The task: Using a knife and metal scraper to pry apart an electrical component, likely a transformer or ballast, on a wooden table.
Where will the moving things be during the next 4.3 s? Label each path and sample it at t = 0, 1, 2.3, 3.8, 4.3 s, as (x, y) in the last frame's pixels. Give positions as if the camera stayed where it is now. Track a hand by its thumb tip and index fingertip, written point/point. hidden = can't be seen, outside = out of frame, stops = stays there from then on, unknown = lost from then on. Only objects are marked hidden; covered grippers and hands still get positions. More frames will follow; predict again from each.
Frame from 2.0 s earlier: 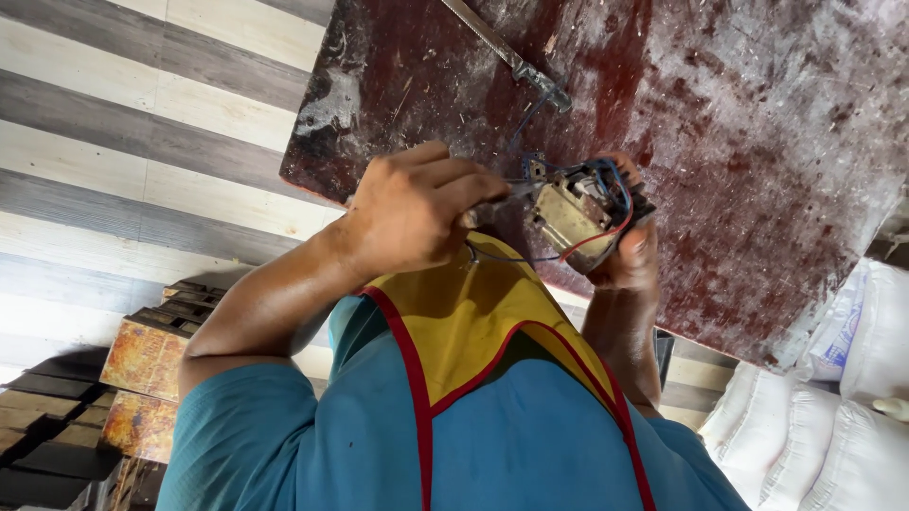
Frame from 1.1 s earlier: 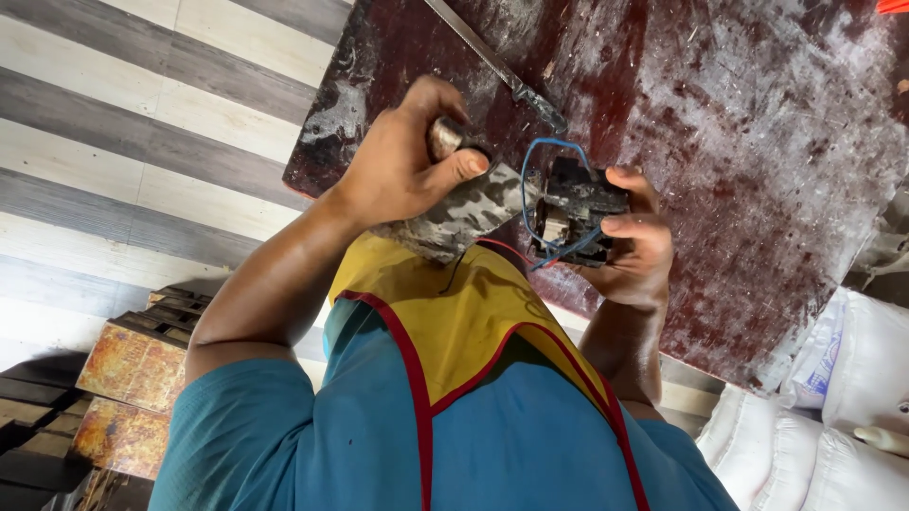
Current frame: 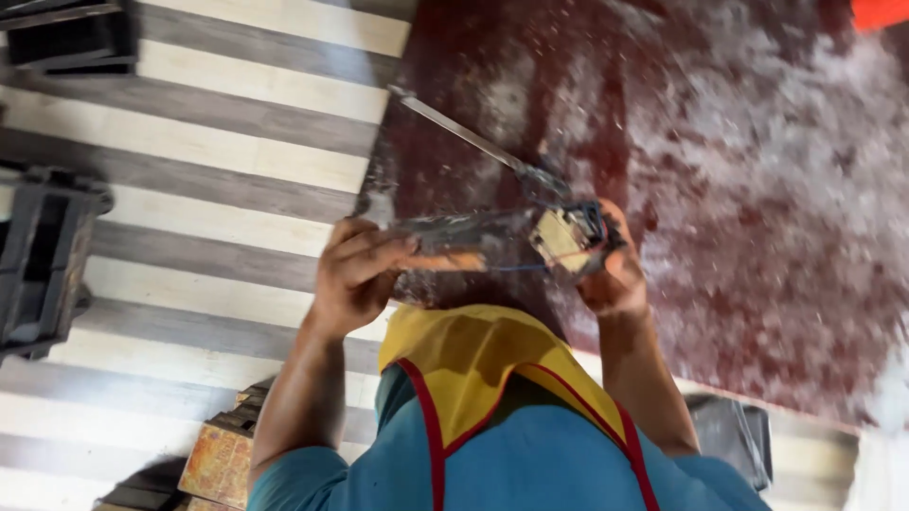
metal scraper with wooden grip: (462, 241) (460, 242) (462, 248) (457, 239) (465, 267)
left hand: (402, 261)/(411, 241) (436, 271)/(449, 253) (428, 261)/(445, 248) (415, 256)/(401, 201) (429, 349)/(452, 285)
right hand: (615, 256)/(589, 202) (643, 252)/(590, 213) (630, 271)/(603, 203) (602, 274)/(595, 204) (619, 263)/(588, 204)

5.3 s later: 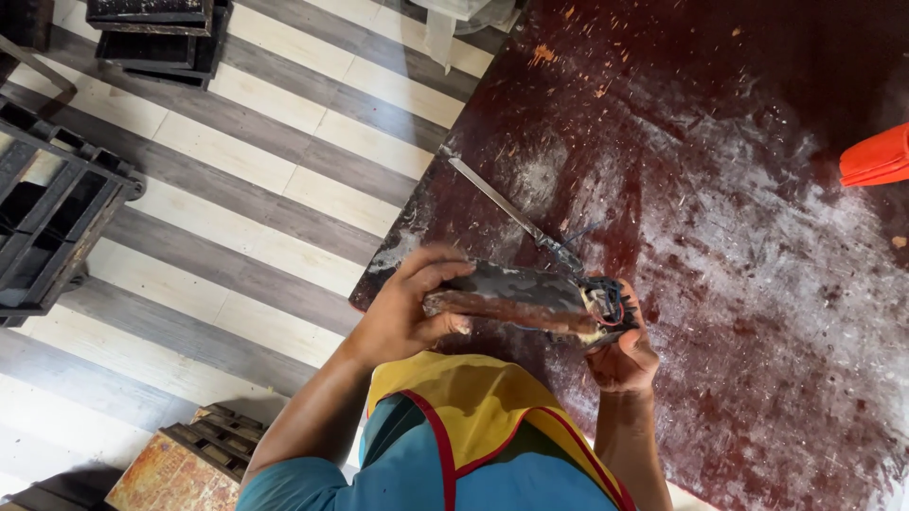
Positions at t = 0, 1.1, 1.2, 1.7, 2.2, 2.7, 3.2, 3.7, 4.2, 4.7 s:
electrical component with blue and red wires: (606, 309) (549, 307) (545, 309) (549, 311) (551, 309) (551, 317) (551, 304) (559, 309) (594, 302) (591, 291)
metal scraper with wooden grip: (511, 301) (416, 292) stops
left hand: (470, 328)/(469, 265) (496, 284)/(500, 283) (509, 295)/(513, 282) (512, 302)/(517, 289) (513, 297)/(513, 279) (505, 306)/(511, 295) (515, 289)/(516, 283) (471, 290)/(502, 279) (391, 239)/(378, 228) (377, 263)/(372, 261)
right hand: (632, 329)/(605, 283) (592, 304)/(560, 274) (587, 307)/(552, 275) (592, 313)/(559, 273) (592, 309)/(558, 268) (591, 320)/(558, 274) (602, 289)/(553, 267) (608, 307)/(565, 278) (642, 305)/(612, 286) (631, 347)/(598, 302)

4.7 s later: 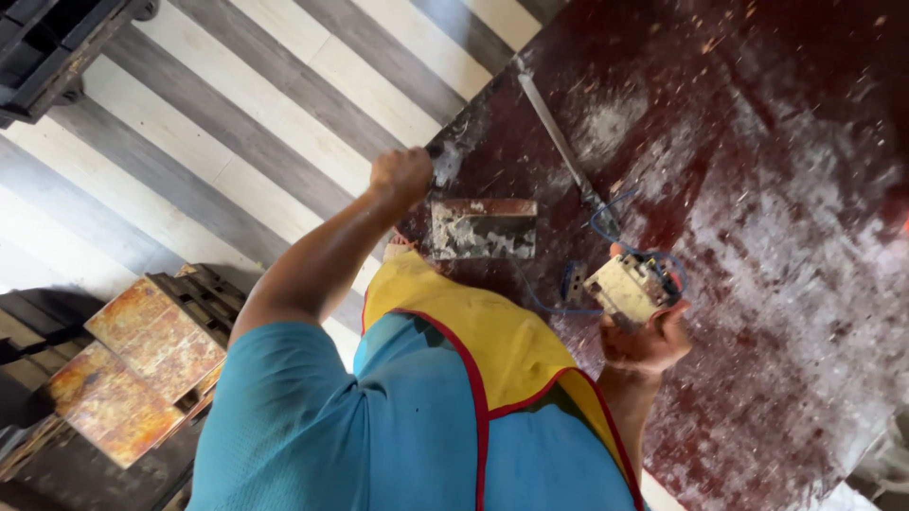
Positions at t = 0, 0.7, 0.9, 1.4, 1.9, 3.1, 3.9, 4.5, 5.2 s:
electrical component with blue and red wires: (633, 287) (626, 292) (629, 296) (605, 301) (608, 307) (604, 298) (587, 301) (597, 304) (598, 302)
left hand: (408, 179)/(403, 174) (426, 192)/(421, 136) (394, 162)/(413, 149) (519, 230)/(545, 227) (583, 273)/(585, 262) (576, 274)/(601, 239) (556, 265)/(587, 259) (547, 284)/(580, 256) (561, 281)/(579, 251)
right hand: (652, 355)/(636, 300) (662, 348)/(639, 308) (657, 351)/(650, 307) (669, 307)/(628, 263) (674, 321)/(630, 265) (663, 304)/(604, 281) (641, 300)/(599, 266) (652, 309)/(612, 267) (649, 309)/(620, 265)

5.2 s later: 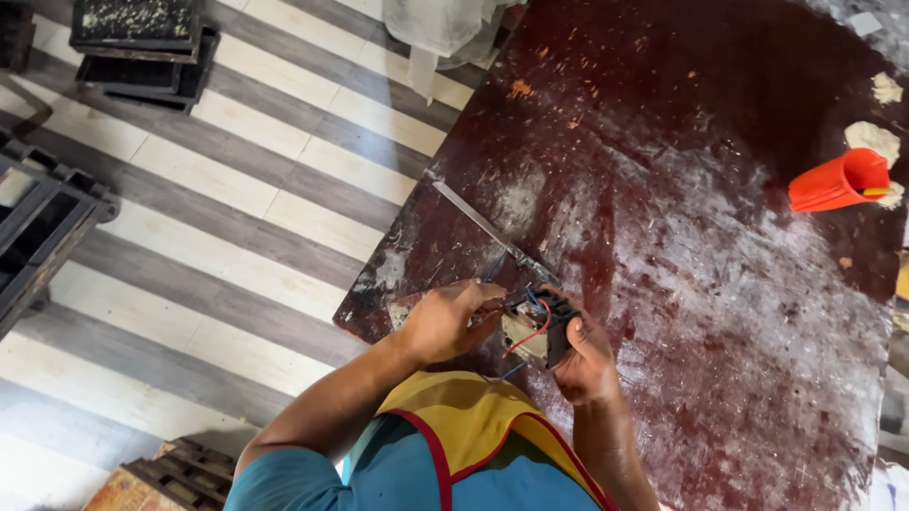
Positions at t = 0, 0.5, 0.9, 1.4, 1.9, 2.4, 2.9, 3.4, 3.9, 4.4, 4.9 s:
electrical component with blue and red wires: (537, 329) (590, 350) (628, 390) (644, 391) (620, 361) (623, 366) (621, 364) (618, 364) (616, 361) stops
long serrated knife with black handle: (496, 233) (496, 233) (496, 231) (503, 223) (508, 317) (513, 305) (517, 302) (508, 302) (496, 299) (485, 310) (481, 323)
left hand: (495, 322)/(497, 291) (464, 260)/(474, 254) (519, 274)/(542, 249) (507, 255)/(512, 258) (471, 332)/(483, 325) (517, 334)/(517, 303) (521, 332)/(524, 301) (518, 335)/(523, 297) (513, 336)/(519, 295) (505, 339)/(509, 314) (495, 345)/(517, 318)
right hand: (575, 319)/(544, 292) (638, 344)/(594, 321) (669, 397)/(649, 361) (685, 403)/(667, 369) (667, 365)/(643, 333) (668, 375)/(648, 338) (664, 375)/(649, 336) (661, 373)/(646, 333) (651, 370)/(647, 332) (639, 372)/(643, 334) (622, 375)/(639, 338)

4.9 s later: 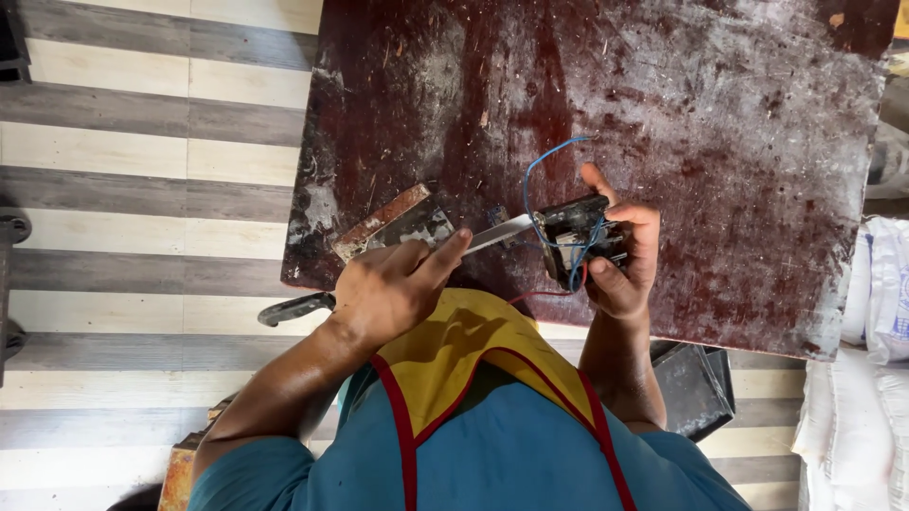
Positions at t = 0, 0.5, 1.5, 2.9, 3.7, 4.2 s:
electrical component with blue and red wires: (579, 241) (579, 244) (544, 232) (529, 213) (516, 219) (562, 196)
long serrated knife with black handle: (401, 268) (398, 270) (335, 254) (357, 248) (354, 271) (325, 263)
left hand: (446, 260)/(460, 226) (434, 265)/(462, 229) (417, 233)/(453, 203) (416, 243)/(439, 206) (433, 249)/(442, 209) (423, 238)/(434, 195)
right hand: (595, 260)/(612, 206) (595, 257)/(600, 205) (593, 215)/(563, 187) (567, 199)/(551, 163) (546, 203)/(542, 170) (613, 177)/(577, 146)

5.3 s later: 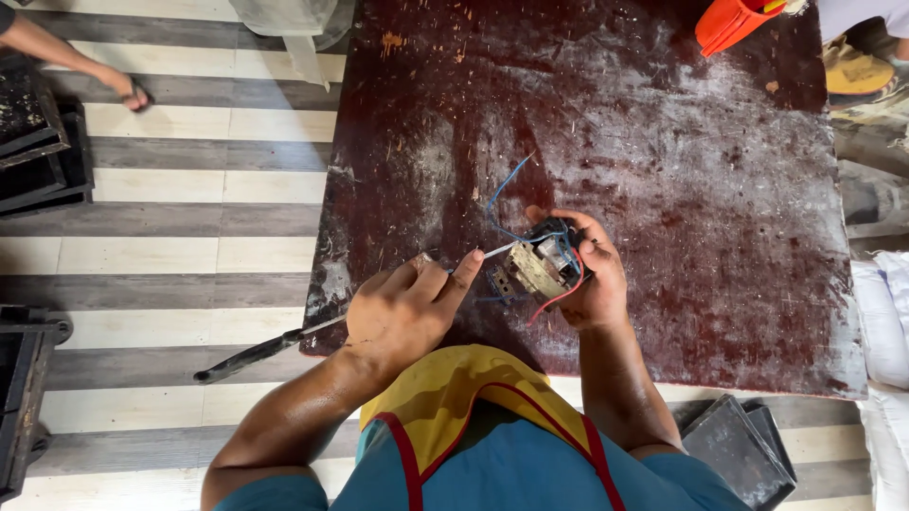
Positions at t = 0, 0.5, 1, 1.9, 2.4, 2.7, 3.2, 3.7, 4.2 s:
electrical component with blue and red wires: (548, 261) (529, 273) (529, 272) (518, 277) (514, 282) (513, 290) (523, 275) (535, 277) (566, 231)
long serrated knife with black handle: (359, 312) (379, 318) (388, 329) (386, 339) (409, 329) (407, 334) (376, 340) (366, 288) (401, 269)
left hand: (441, 283)/(478, 250) (460, 291)/(470, 257) (456, 297)/(462, 269) (449, 296)/(459, 268) (455, 309)/(456, 276) (457, 310)/(464, 291) (410, 271)/(421, 248) (311, 231)/(332, 231) (402, 284)/(410, 288)
right hand: (590, 244)/(556, 214) (565, 253)/(551, 225) (530, 264)/(528, 232) (519, 267)/(512, 236) (511, 276)/(502, 249) (508, 284)/(498, 258) (542, 257)/(532, 225) (565, 270)/(527, 252) (600, 217)/(567, 199)

